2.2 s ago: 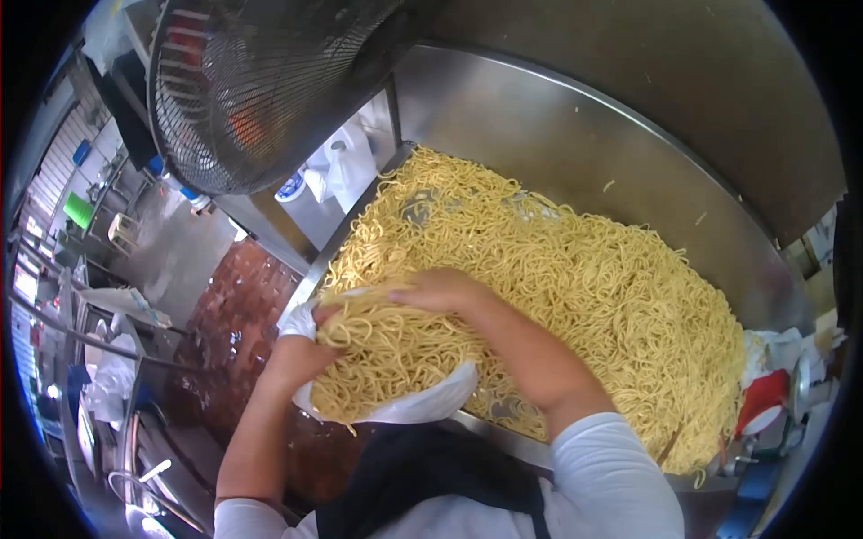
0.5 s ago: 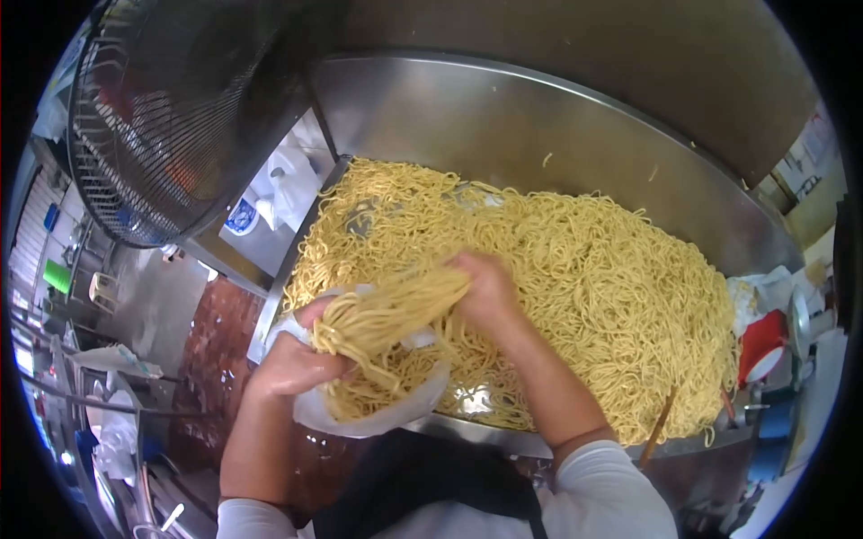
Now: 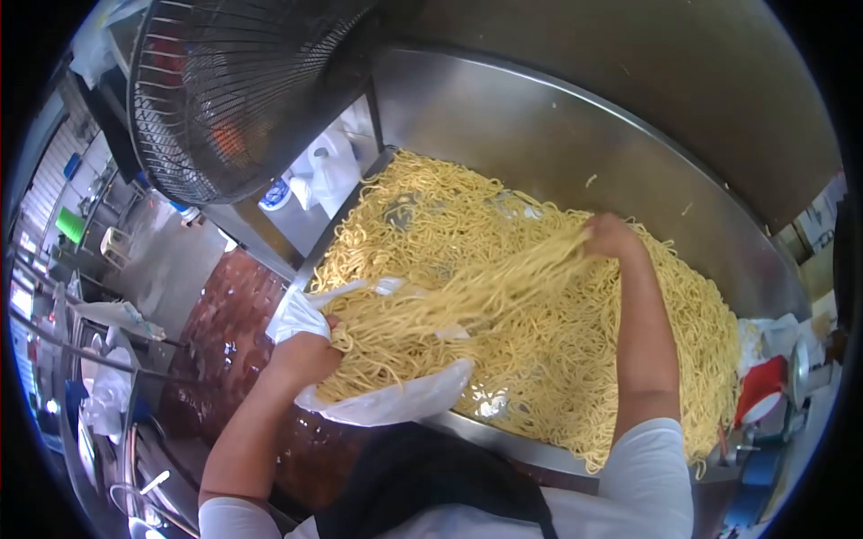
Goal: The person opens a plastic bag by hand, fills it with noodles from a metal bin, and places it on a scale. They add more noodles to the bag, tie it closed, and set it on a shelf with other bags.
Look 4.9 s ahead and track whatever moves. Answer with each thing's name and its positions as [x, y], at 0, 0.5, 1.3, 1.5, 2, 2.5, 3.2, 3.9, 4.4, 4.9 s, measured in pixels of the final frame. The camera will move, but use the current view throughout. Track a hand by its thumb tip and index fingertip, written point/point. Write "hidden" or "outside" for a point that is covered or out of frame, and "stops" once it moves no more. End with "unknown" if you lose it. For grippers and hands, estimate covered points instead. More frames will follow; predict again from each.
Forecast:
left hand: [331, 350]/[332, 321] [328, 354]/[329, 318] [333, 356]/[330, 326] [320, 365]/[311, 335] [329, 365]/[323, 337] [331, 362]/[327, 337] [326, 353]/[322, 324] [324, 355]/[311, 323] [325, 359]/[318, 331] [341, 332]/[342, 307]
right hand: [582, 247]/[585, 230] [409, 307]/[424, 308] [604, 283]/[607, 273] [597, 275]/[602, 258] [397, 258]/[392, 250] [466, 267]/[468, 256] [554, 269]/[551, 265] [636, 247]/[643, 230] [377, 282]/[414, 283] [422, 345]/[436, 311]

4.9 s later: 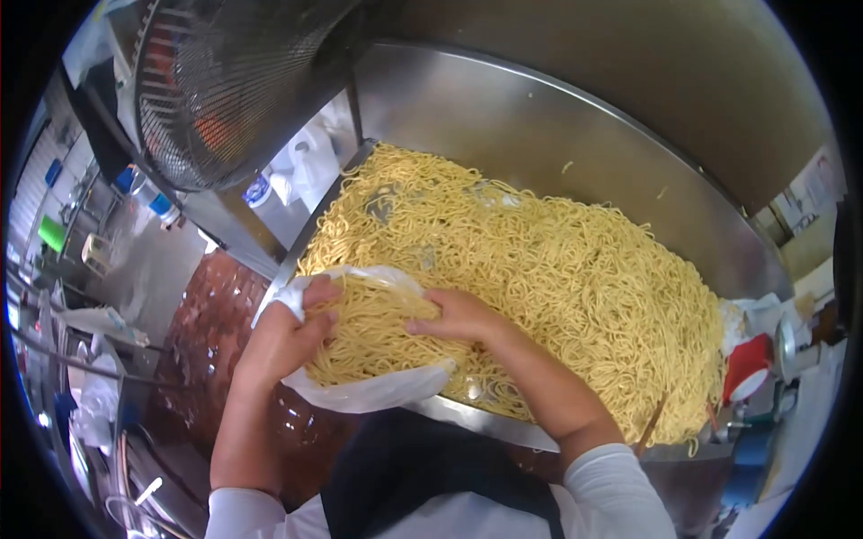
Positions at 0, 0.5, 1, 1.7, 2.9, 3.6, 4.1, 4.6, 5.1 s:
white plastic bag of noodles: [369, 342] [370, 352] [372, 350] [368, 348] [336, 337] [358, 337] [347, 336] [338, 333] [332, 332]
handful of yellow noodles: hidden [397, 329] [467, 267] [478, 291] hidden hidden hidden hidden hidden
left hand: [333, 314]/[333, 290] [375, 346]/[380, 285] [355, 325]/[352, 312] [317, 351]/[306, 347] [225, 291]/[258, 267] [397, 309]/[397, 267] [293, 337]/[284, 327] [269, 319]/[255, 307] [205, 299]/[254, 273]
right hand: [412, 328]/[423, 294] [423, 341]/[410, 318] [550, 212]/[545, 206] [597, 227]/[590, 226] [435, 354]/[431, 335] [390, 292]/[383, 268] [594, 222]/[594, 210] [392, 308]/[383, 282] [360, 258]/[353, 269]

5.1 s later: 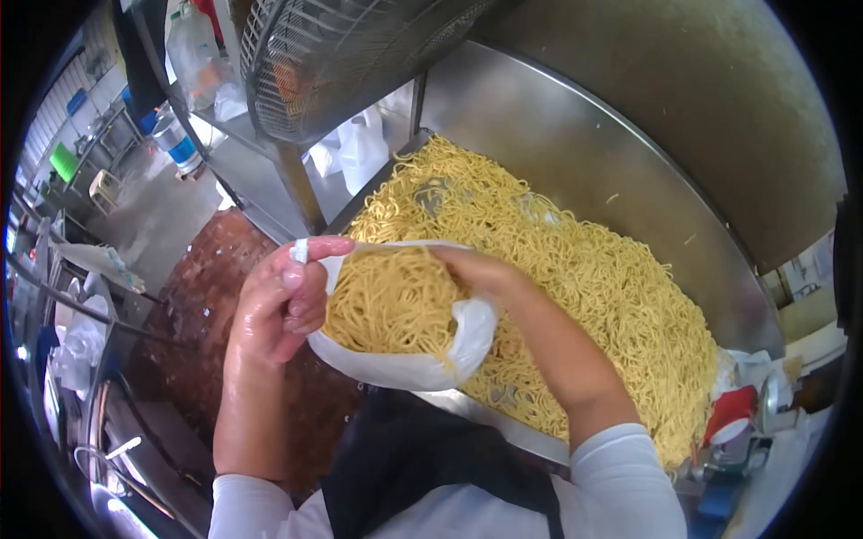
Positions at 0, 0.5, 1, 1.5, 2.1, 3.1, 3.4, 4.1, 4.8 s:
white plastic bag of noodles: [399, 318] [411, 325] [406, 332] [411, 321] [454, 371] [750, 440] [797, 436] [792, 411] [793, 422]
left hand: [294, 262]/[343, 242] [324, 284]/[362, 259] [329, 286]/[360, 240] [310, 293]/[357, 239] [401, 357]/[401, 370] unknown
right hand: [425, 247]/[410, 256] [459, 363]/[485, 345] [400, 311]/[389, 295] [515, 336]/[532, 333] [581, 451]/[587, 436] [703, 459]/[680, 439] [767, 451]/[761, 427] [786, 428]/[781, 417] [783, 440]/[780, 432]

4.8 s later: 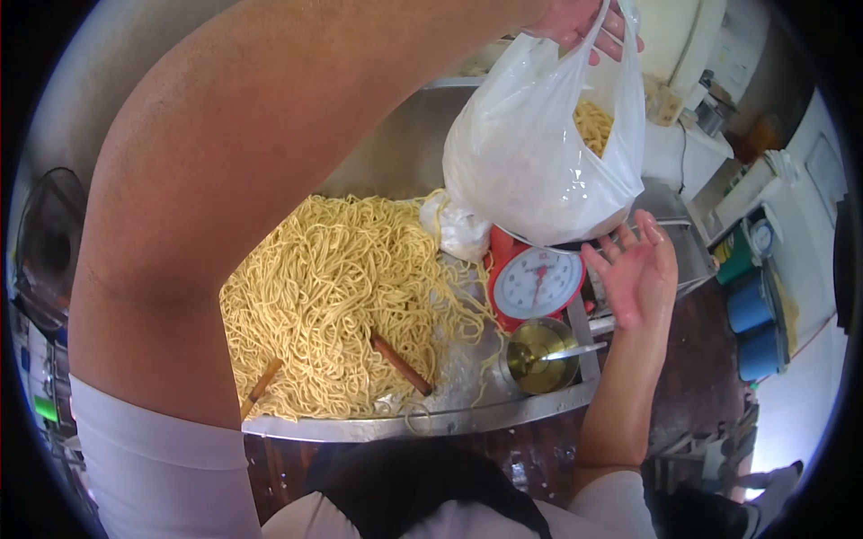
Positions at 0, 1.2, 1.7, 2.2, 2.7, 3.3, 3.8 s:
white plastic bag of noodles: [542, 151] [554, 156] [573, 155] hidden hidden [565, 164] [538, 161]
handful of yellow noodles: hidden [560, 93] outside hidden hidden hidden hidden
left hand: outside/[652, 13] [451, 120]/[447, 114] outside unknown
right hand: [653, 216]/[631, 207] [595, 60]/[586, 49] outside unknown

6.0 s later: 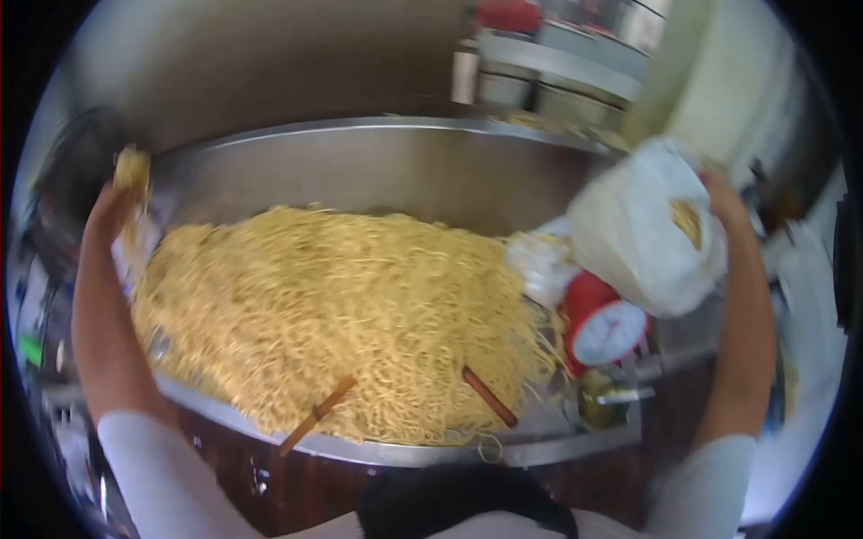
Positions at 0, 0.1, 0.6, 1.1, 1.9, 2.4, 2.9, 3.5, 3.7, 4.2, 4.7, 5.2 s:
white plastic bag of noodles: [647, 232] [652, 228] [652, 229] [654, 241] [675, 238] hidden hidden [166, 376] [160, 380] [184, 375] stops
left hand: [130, 185]/[131, 179] [162, 210]/[161, 208] [529, 190]/[507, 161] [692, 241]/[671, 187] [666, 136]/[666, 153] unknown
right hand: [692, 182]/[694, 181] [702, 181]/[704, 179] [717, 210]/[726, 194] [722, 234]/[727, 233] [773, 196]/[773, 194] unknown

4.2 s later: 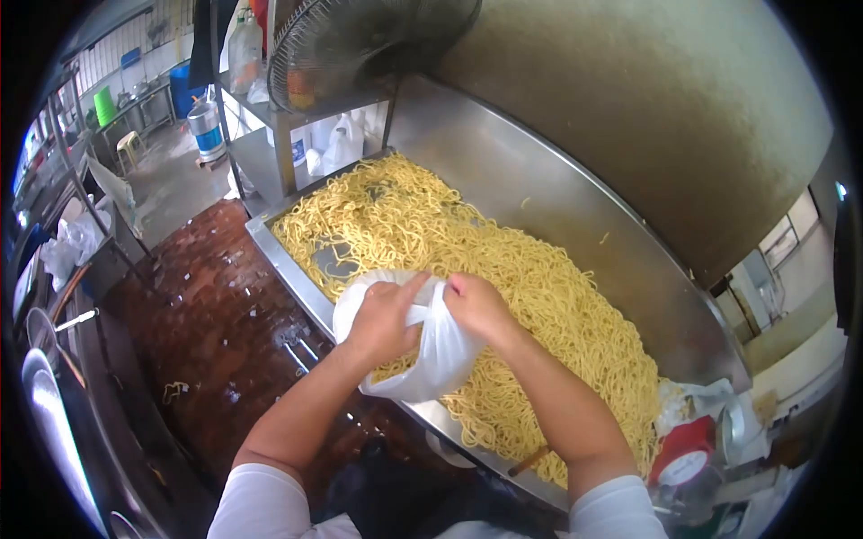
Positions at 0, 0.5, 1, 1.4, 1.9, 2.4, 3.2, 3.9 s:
left hand: [421, 323]/[428, 282] [409, 335]/[401, 324] [374, 350]/[385, 342] [323, 300]/[339, 296] [439, 321]/[452, 299] [427, 331]/[439, 314] [345, 338]/[350, 330] [404, 316]/[408, 295]
right hand: [441, 289]/[444, 289] [412, 323]/[420, 334] [421, 278]/[438, 302] [452, 326]/[467, 341] [445, 312]/[447, 305] [444, 315]/[442, 322] [429, 306]/[445, 325] [418, 310]/[419, 305]

